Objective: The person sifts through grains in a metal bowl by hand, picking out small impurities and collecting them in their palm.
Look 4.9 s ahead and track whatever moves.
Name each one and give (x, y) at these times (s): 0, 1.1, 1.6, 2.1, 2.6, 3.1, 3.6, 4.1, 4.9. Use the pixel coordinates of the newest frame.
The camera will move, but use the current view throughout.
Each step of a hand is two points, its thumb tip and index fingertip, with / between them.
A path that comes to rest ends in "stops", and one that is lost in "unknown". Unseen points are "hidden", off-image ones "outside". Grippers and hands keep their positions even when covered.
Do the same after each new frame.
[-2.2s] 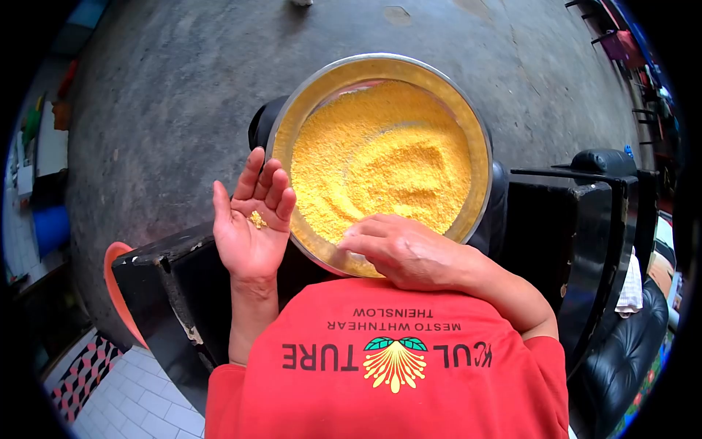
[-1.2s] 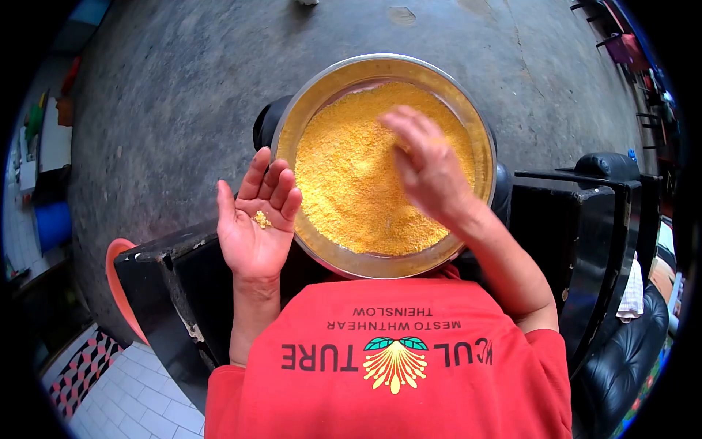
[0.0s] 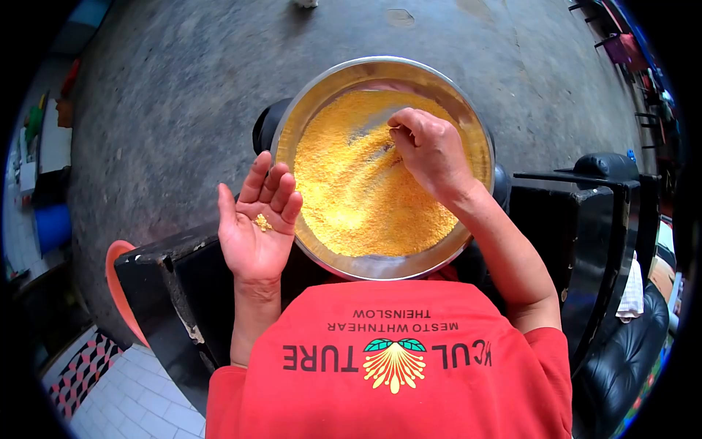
small pile of yellowish grain impurities: (262, 223) (322, 224) (286, 224) (280, 226) stops
left hand: (221, 185)/(261, 152) (279, 171)/(343, 150) (236, 181)/(290, 148) (220, 191)/(281, 147) (224, 185)/(281, 148) (236, 184)/(287, 163) (225, 185)/(271, 149) stops
right hand: (398, 129)/(394, 125) (364, 217)/(361, 208) (422, 216)/(420, 210) (426, 221)/(427, 215) (428, 225)/(429, 221) (425, 228)/(426, 223) (429, 236)/(427, 229) (416, 242)/(398, 235) (428, 204)/(417, 180)

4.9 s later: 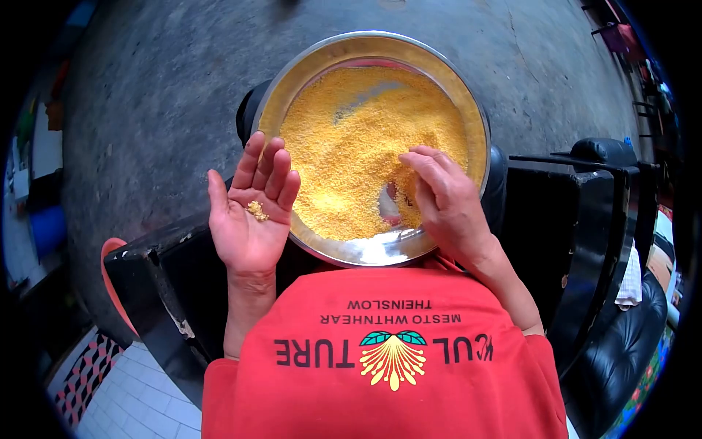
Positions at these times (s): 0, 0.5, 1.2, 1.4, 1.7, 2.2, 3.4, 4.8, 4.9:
right hand: (420, 185)/(407, 159) (391, 243)/(369, 222) (387, 215)/(373, 200) (378, 224)/(362, 214) (419, 135)/(409, 107) (368, 217)/(344, 205) (348, 192)/(325, 173) (432, 200)/(418, 186) (420, 210)/(403, 197)

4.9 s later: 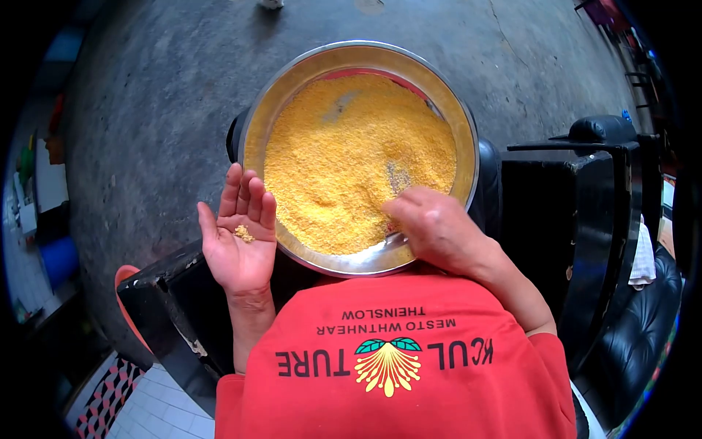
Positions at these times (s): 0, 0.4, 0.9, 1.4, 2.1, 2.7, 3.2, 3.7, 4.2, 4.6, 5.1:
right hand: (408, 219)/(390, 208) (392, 163)/(371, 129) (406, 189)/(391, 161) (413, 143)/(399, 118) (429, 197)/(421, 190) (413, 148)/(390, 120) (422, 154)/(406, 122) (418, 195)/(405, 186) (339, 227)/(330, 222) (337, 218)/(336, 210) (327, 228)/(327, 224)

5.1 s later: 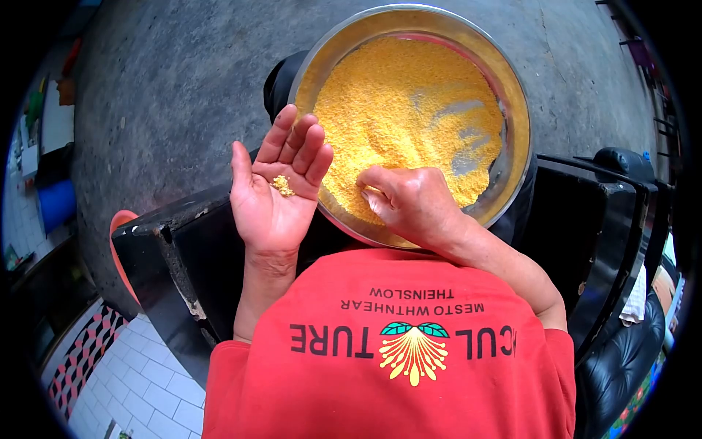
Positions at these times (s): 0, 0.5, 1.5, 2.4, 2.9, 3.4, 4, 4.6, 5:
right hand: (373, 195)/(373, 191) (373, 190)/(371, 187) (413, 232)/(391, 212) (467, 168)/(456, 139) (487, 165)/(481, 142) (480, 211)/(470, 200) (409, 240)/(381, 223) (473, 175)/(469, 157) (409, 164)/(406, 157)

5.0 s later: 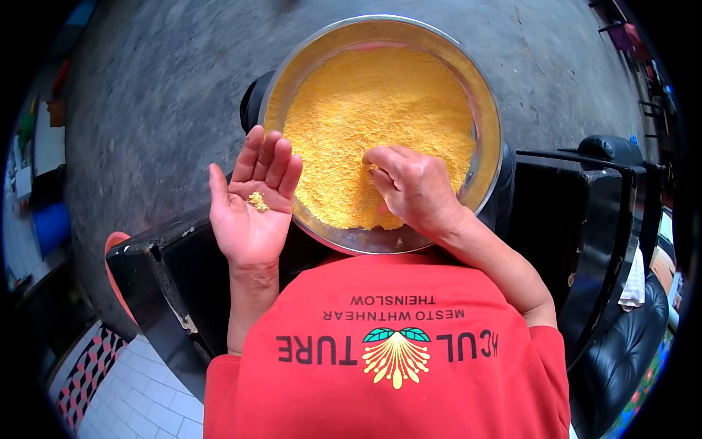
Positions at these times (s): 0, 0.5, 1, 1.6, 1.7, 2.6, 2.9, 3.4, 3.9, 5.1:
small pile of yellowish grain impurities: (257, 202) (259, 201) (273, 205) (292, 209) (306, 210) (246, 206) (249, 202) (254, 195) (245, 203) hidden
right hand: (378, 172)/(374, 165) (386, 163)/(383, 155) (374, 175)/(374, 171) (387, 163)/(387, 154) (348, 201)/(347, 192) (378, 156)/(365, 128) (397, 119)/(381, 94) (450, 168)/(439, 151) (404, 189)/(384, 173) (370, 123)/(358, 106)

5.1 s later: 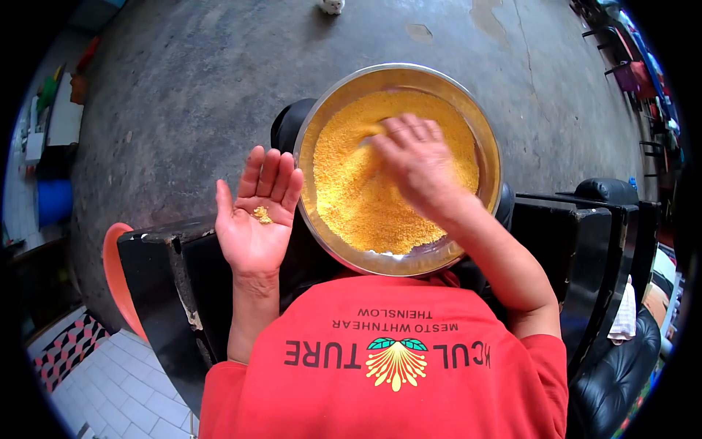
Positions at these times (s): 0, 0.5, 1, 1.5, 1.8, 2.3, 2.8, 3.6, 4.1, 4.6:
small pile of yellowish grain impurities: hidden (257, 225) (279, 221) (298, 216) (319, 217) (342, 219) (324, 213) (343, 214) (334, 215) hidden
right hand: (393, 158)/(384, 142) (365, 173)/(352, 150) (420, 116)/(418, 113) (425, 120)/(423, 116) (438, 146)/(438, 144) (409, 184)/(413, 177) (437, 109)/(437, 104) (382, 195)/(385, 184) (433, 114)/(435, 109) (437, 114)/(435, 108)

